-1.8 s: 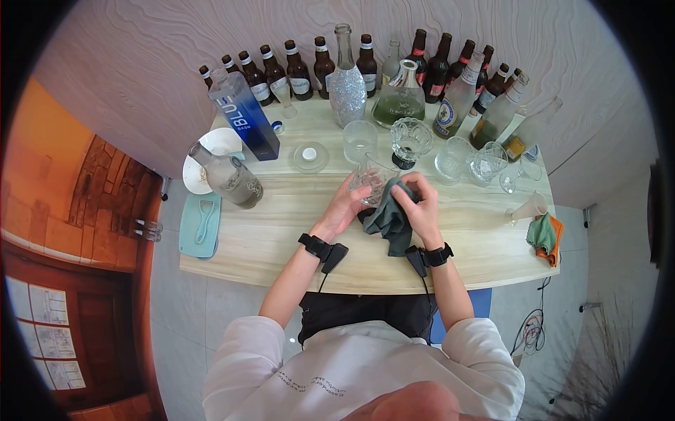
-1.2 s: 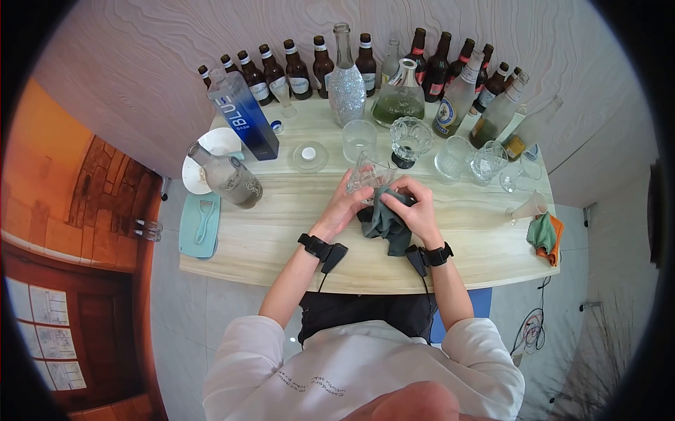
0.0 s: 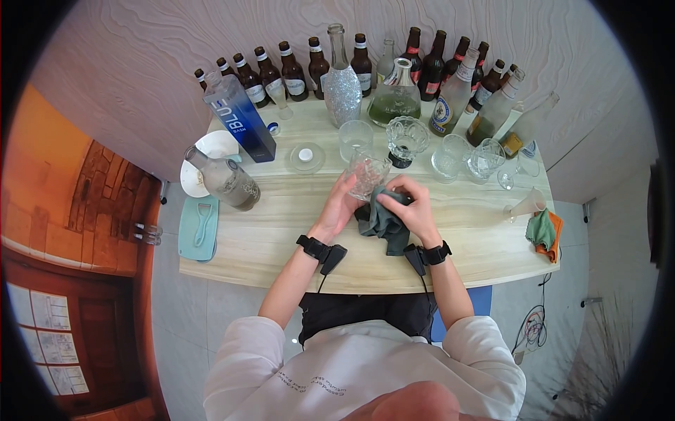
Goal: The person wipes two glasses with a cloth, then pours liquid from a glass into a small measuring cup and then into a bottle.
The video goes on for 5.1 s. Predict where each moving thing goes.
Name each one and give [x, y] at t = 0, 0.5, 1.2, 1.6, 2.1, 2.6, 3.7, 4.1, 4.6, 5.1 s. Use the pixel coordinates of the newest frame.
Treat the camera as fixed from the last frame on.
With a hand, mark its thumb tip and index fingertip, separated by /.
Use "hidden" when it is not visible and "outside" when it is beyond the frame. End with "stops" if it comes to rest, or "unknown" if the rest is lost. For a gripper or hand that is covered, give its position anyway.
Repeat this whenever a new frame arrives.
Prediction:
left hand: [356, 177]/[367, 164] [370, 191]/[370, 167] [366, 190]/[371, 169] [352, 180]/[371, 169] [365, 187]/[365, 165] [359, 180]/[363, 162] [361, 182]/[365, 163] [368, 191]/[370, 169] stops
right hand: [379, 199]/[388, 193] [393, 183]/[400, 180] [396, 180]/[403, 177] [376, 204]/[385, 198] [377, 200]/[386, 195] [376, 200]/[386, 195] [375, 203]/[385, 196] [396, 181]/[402, 177] [373, 204]/[383, 197] [390, 185]/[398, 181]

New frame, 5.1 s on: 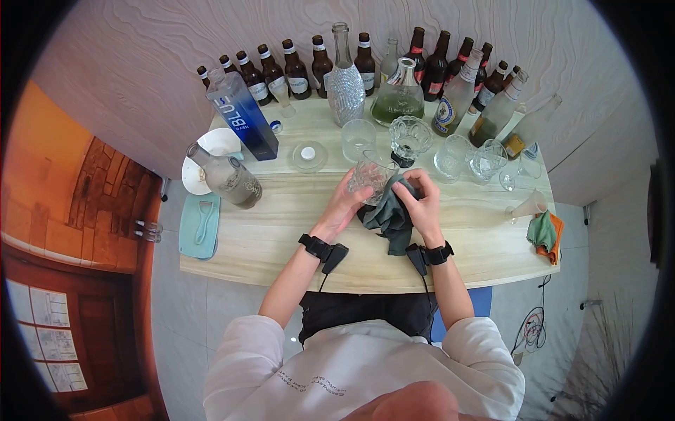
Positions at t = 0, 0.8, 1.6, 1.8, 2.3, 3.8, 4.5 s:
clear cut-pattern glass tumbler: [372, 177] [371, 176] [370, 181] [367, 177] [367, 177] [305, 141] [301, 138]
left hand: [370, 188]/[370, 165] [370, 187]/[371, 167] [369, 187]/[373, 167] [359, 180]/[372, 167] [358, 177]/[362, 161] [328, 155]/[298, 130] [322, 152]/[294, 128]
right hand: [393, 185]/[400, 181] [386, 191]/[395, 188] [400, 179]/[406, 174] [384, 194]/[392, 189] [377, 202]/[388, 195] [389, 182]/[396, 180] [389, 182]/[394, 182]

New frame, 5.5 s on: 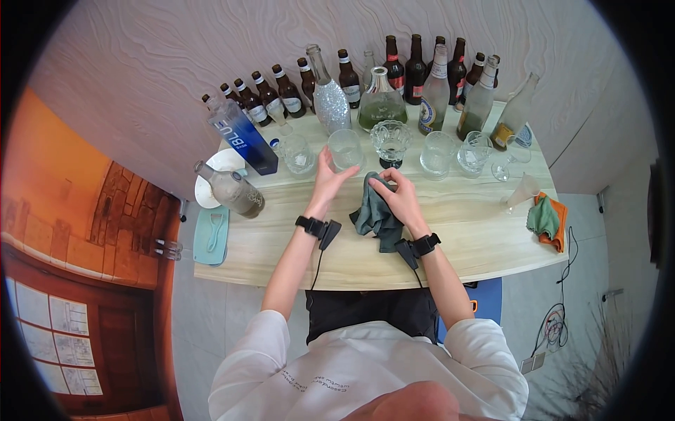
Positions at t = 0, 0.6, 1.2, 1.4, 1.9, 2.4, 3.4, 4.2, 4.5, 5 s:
frosted textured glass tumbler: [346, 152] [341, 153] [351, 173] [353, 177] [350, 177] [354, 176] stops
left hand: [359, 168]/[332, 146] [355, 160]/[341, 140] [344, 174]/[344, 167] [353, 182]/[348, 167] [342, 175]/[352, 164] [350, 181]/[348, 166] [353, 184]/[353, 168] [355, 185]/[354, 168] [352, 183]/[356, 168] [357, 186]/[355, 169]
right hand: [372, 182]/[379, 180] [373, 179]/[380, 177] [361, 197]/[369, 192] [367, 191]/[374, 187] [368, 194]/[373, 188] [363, 196]/[372, 191] [370, 190]/[376, 185] [368, 190]/[377, 185] [376, 181]/[383, 176] [375, 181]/[382, 176]

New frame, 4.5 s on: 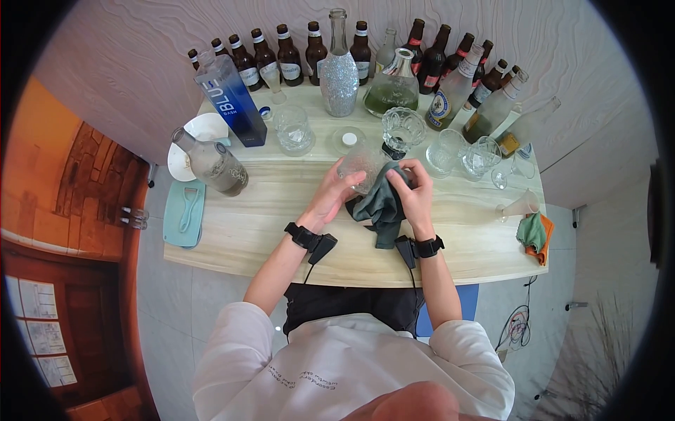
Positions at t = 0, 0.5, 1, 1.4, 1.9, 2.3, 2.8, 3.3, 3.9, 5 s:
left hand: [361, 173]/[362, 155] [366, 177]/[362, 155] [358, 168]/[358, 151] [365, 176]/[362, 155] [346, 161]/[363, 157] [364, 176]/[367, 158] [360, 171]/[360, 153] [366, 176]/[362, 156] [351, 162]/[357, 150] [363, 170]/[362, 155]
right hand: [386, 174]/[393, 169] [385, 173]/[392, 169] [367, 190]/[377, 185] [385, 174]/[392, 168] [366, 194]/[375, 187] [383, 174]/[391, 170] [373, 186]/[382, 182] [394, 167]/[401, 163] [369, 189]/[379, 183] [375, 183]/[384, 179]

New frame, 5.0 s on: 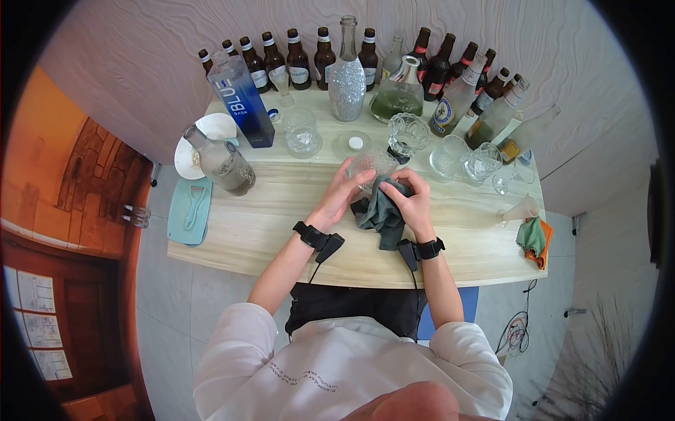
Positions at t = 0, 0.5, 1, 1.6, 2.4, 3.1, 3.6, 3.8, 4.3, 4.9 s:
dark gray-green cloth: [382, 212] [383, 213] [387, 205] [385, 200] [390, 200] [393, 198] [386, 208] [388, 204] [384, 210] [383, 212]
left hand: [370, 172]/[368, 158] [367, 165]/[366, 154] [370, 171]/[372, 158] [357, 162]/[358, 153] [365, 171]/[370, 161] [368, 172]/[369, 157] [360, 164]/[372, 159] [359, 164]/[372, 160] [363, 168]/[365, 156] [348, 155]/[369, 156]
right hand: [381, 185]/[389, 182] [380, 187]/[389, 183] [394, 174]/[402, 172] [378, 168]/[389, 161] [393, 169]/[401, 168] [399, 166]/[407, 163] [382, 183]/[392, 178] [387, 175]/[397, 172] [379, 182]/[389, 178] [374, 188]/[383, 182]

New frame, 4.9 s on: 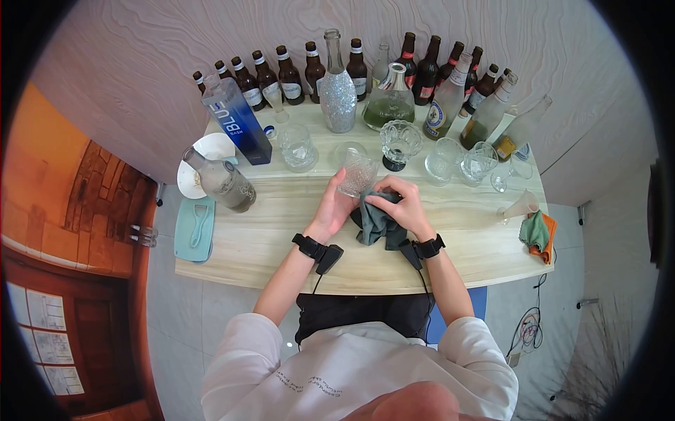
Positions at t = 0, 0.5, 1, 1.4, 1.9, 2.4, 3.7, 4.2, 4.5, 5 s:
dark gray-green cloth: [380, 220] [381, 218] [384, 210] [381, 211] [379, 216] [385, 213] [383, 208] [381, 216] [386, 207] [380, 217]
left hand: [341, 167]/[363, 165] [350, 175]/[367, 168] [353, 174]/[364, 167] [359, 181]/[360, 164] [348, 173]/[359, 166] [351, 175]/[364, 170] [360, 182]/[365, 170] [347, 173]/[360, 171] [354, 178]/[366, 172] [349, 172]/[359, 164]
right hand: [369, 197]/[378, 190] [373, 192]/[382, 186] [382, 181]/[390, 177] [380, 183]/[388, 178] [374, 188]/[381, 183] [380, 185]/[386, 180] [385, 177]/[391, 174] [373, 190]/[380, 184] [388, 175]/[395, 172] [371, 192]/[381, 188]

